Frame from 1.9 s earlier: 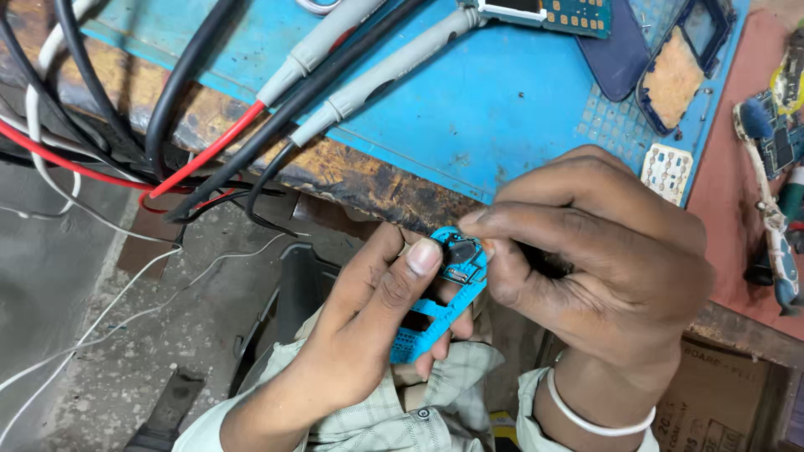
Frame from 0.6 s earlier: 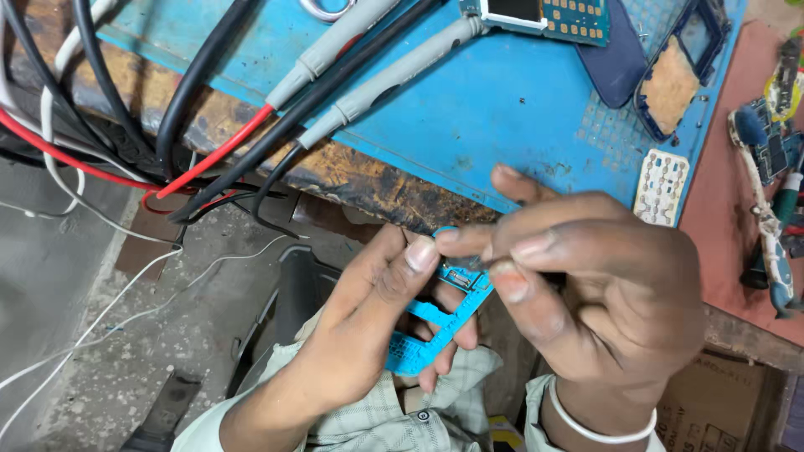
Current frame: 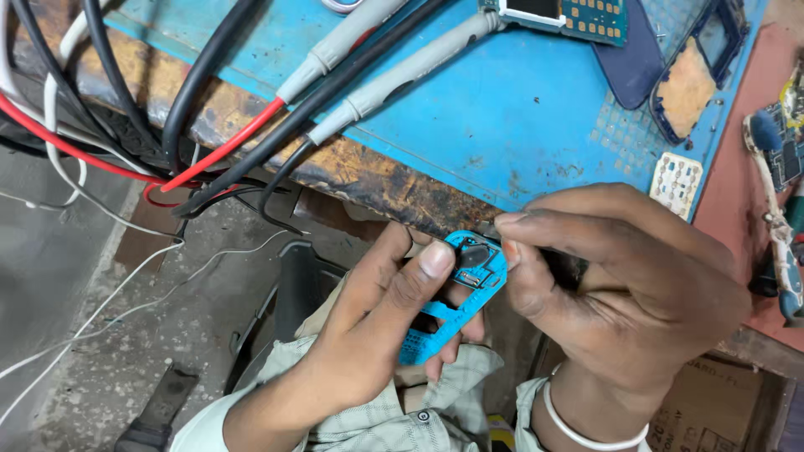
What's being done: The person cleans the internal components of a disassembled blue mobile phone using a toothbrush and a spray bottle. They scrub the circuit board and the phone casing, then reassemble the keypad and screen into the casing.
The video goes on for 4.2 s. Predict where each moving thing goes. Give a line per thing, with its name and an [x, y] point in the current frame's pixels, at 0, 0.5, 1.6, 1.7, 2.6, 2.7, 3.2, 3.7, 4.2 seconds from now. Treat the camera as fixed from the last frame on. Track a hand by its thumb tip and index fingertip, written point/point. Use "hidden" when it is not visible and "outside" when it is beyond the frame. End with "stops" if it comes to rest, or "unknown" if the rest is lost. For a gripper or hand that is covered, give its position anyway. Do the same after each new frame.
half razor blade: [491, 232] [485, 234] [489, 236] [488, 235] [510, 238] [529, 240] [495, 242] stops
right hand: [502, 235]/[526, 209] [492, 236]/[513, 210] [503, 236]/[519, 217] [501, 234]/[519, 217] [526, 229]/[553, 210] [526, 233]/[558, 215] [519, 239]/[528, 218] [514, 239]/[523, 220] [514, 245]/[525, 225]

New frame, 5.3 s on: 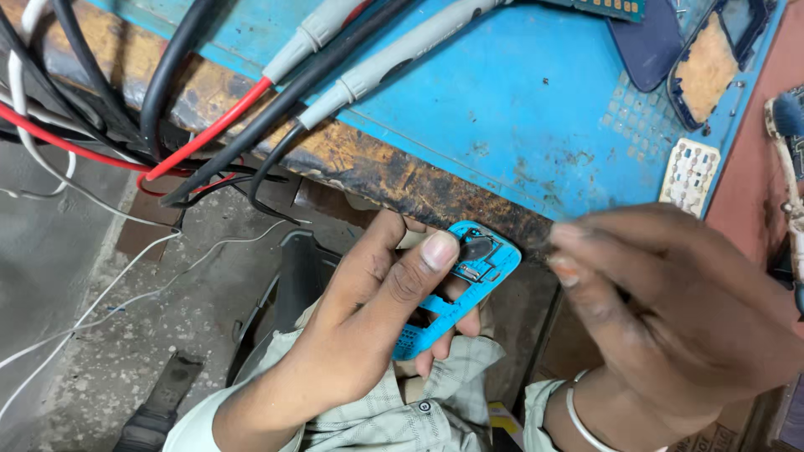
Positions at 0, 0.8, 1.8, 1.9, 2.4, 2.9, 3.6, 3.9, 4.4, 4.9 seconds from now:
blue phone casing: [451, 291] [452, 289] [460, 295] [459, 296] [458, 295] [460, 295] [479, 296] [476, 298] stops
half razor blade: [544, 249] [526, 236] [544, 279] [537, 272] [524, 269] [543, 263] [531, 257] stops
left hand: [438, 240]/[450, 259] [437, 238]/[451, 259] [433, 245]/[456, 250] [433, 244]/[452, 253] [434, 245]/[457, 251] [437, 249]/[455, 251] [455, 280]/[456, 249] [452, 271]/[455, 251] stops
right hand: [548, 243]/[582, 215] [533, 235]/[560, 224] [540, 281]/[578, 277] [532, 266]/[564, 269] [516, 271]/[548, 270] [547, 269]/[579, 264] [528, 268]/[560, 257] [535, 262]/[569, 253] [537, 258]/[565, 247] [537, 261]/[558, 258]

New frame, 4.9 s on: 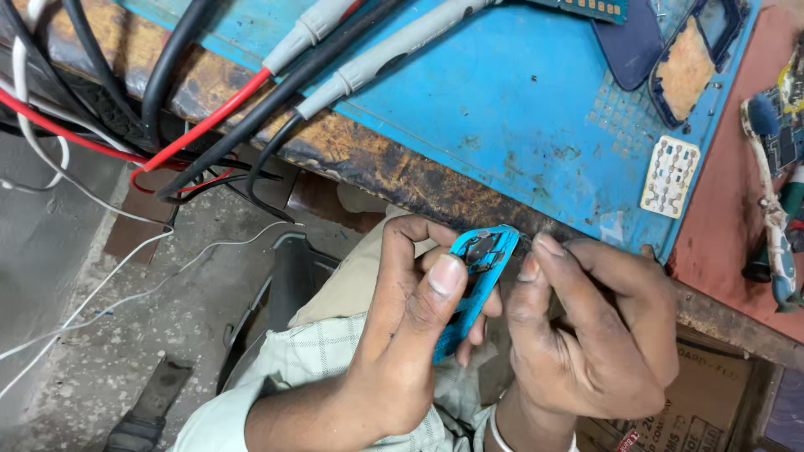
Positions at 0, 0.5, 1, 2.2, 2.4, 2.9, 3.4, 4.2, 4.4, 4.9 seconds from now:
half razor blade: [528, 244] [518, 249] [542, 252] [520, 254] [521, 254] [519, 252] [524, 252] [571, 176] stops
white toothbrush with blue bristles: [769, 200] [769, 200] [769, 200] [769, 200] [769, 200] [769, 200] [769, 200] [785, 203] [782, 199] [589, 281]
left hand: [444, 263]/[454, 243] [443, 250]/[453, 242] [438, 259]/[452, 242] [420, 242]/[454, 262] stops
right hand: [530, 249]/[550, 246] [510, 260]/[540, 258] [535, 250]/[568, 257] [519, 266]/[544, 262] [517, 268]/[543, 265] [516, 267]/[544, 262] [522, 272]/[548, 266] [767, 247]/outside [772, 255]/[800, 233] [579, 303]/[614, 278]

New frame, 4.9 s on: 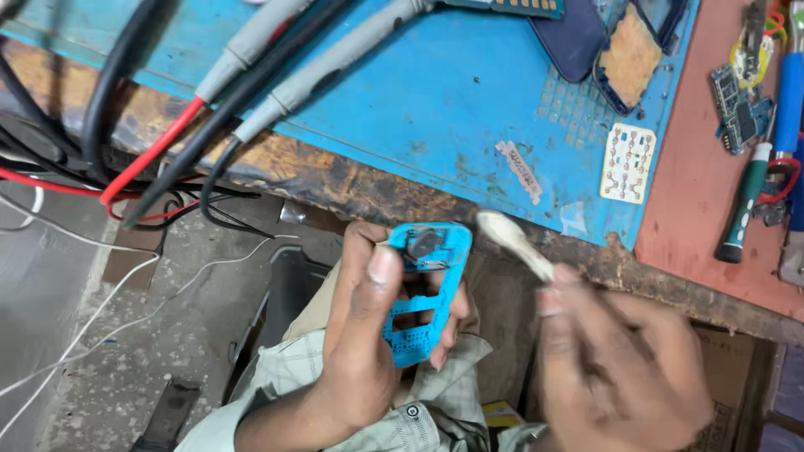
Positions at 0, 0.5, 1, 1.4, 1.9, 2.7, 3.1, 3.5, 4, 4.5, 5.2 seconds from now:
blue phone casing: [421, 296] [412, 295] [408, 300] [410, 299] [413, 302] [409, 326] [381, 363] [368, 354] [398, 403] [366, 366] [386, 318]
white toothbrush with blue bristles: [548, 271] [532, 321] [585, 343] [577, 56] [588, 42] stops
left hand: [377, 251]/[412, 262] [369, 246]/[405, 263] [366, 249]/[400, 268] [366, 250]/[408, 262] [367, 250]/[403, 265] [376, 300]/[415, 269] [319, 329]/[384, 288] [292, 357]/[359, 272] [451, 411]/[295, 404] [285, 401]/[355, 247] [307, 287]/[394, 237]
right hand: [544, 294]/[573, 266] [526, 335]/[539, 308] [563, 328]/[580, 297] [677, 190]/[705, 131] [692, 248]/[757, 191] [620, 420]/[669, 356] outside outside outside outside [692, 375]/[713, 333]

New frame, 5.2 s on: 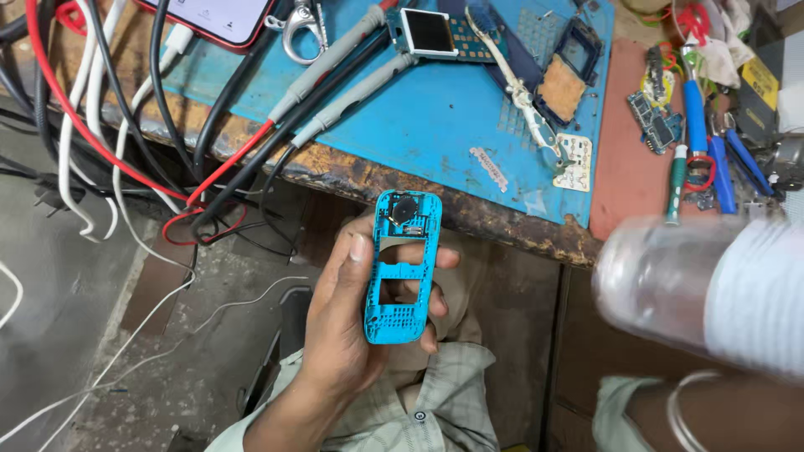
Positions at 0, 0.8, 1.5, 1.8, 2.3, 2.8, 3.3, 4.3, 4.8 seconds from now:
blue phone casing: [402, 269] [410, 254] [412, 253] [417, 250] [418, 246] [421, 252] stops
white toothbrush with blue bristles: [516, 89] [516, 89] [545, 79] [559, 192] [542, 243] [547, 193] [471, 228] [555, 129] [548, 128]
left hand: [349, 239]/[402, 217] [368, 217]/[398, 230] [373, 218]/[399, 231] [378, 214]/[407, 226] [381, 213]/[415, 227] [387, 215]/[414, 227] [383, 218]/[413, 226] [383, 223]/[417, 222] [384, 217]/[419, 211]
right hand: [624, 294]/[633, 265] [540, 109]/[558, 80] [542, 104]/[568, 68] [553, 217]/[561, 167] [543, 260]/[547, 224] [526, 199]/[538, 166] [474, 229]/[474, 202] [553, 177]/[574, 156] [498, 188]/[503, 166]

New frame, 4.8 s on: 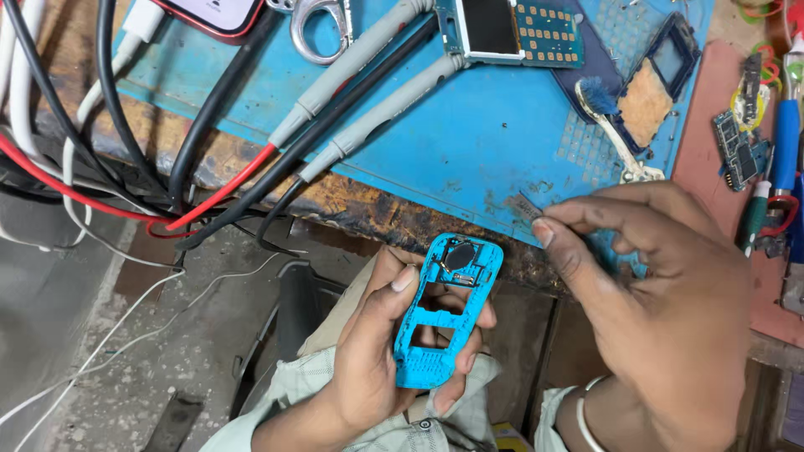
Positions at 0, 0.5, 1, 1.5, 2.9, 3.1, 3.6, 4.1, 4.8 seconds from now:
blue phone casing: [443, 314] [443, 315] [433, 315] [437, 310] [437, 307] [432, 308] [435, 312] [446, 307] [438, 330]
half razor blade: [528, 208] [470, 276] [429, 249] hidden hidden hidden hidden [388, 333] [558, 360]
left hand: [402, 266]/[446, 252] [403, 271]/[443, 266] [402, 274]/[448, 264] [402, 281]/[448, 266] [415, 255]/[441, 283] [404, 274]/[441, 266] [408, 276]/[440, 288] [412, 280]/[453, 256] [385, 296]/[437, 287]
right hand: [551, 239]/[563, 213] [447, 309]/[485, 267] [450, 269]/[461, 250] [460, 256]/[472, 244] [427, 308]/[440, 286] [431, 340]/[442, 310] [463, 268]/[469, 257] [417, 367]/[420, 342] [562, 357]/[589, 345]

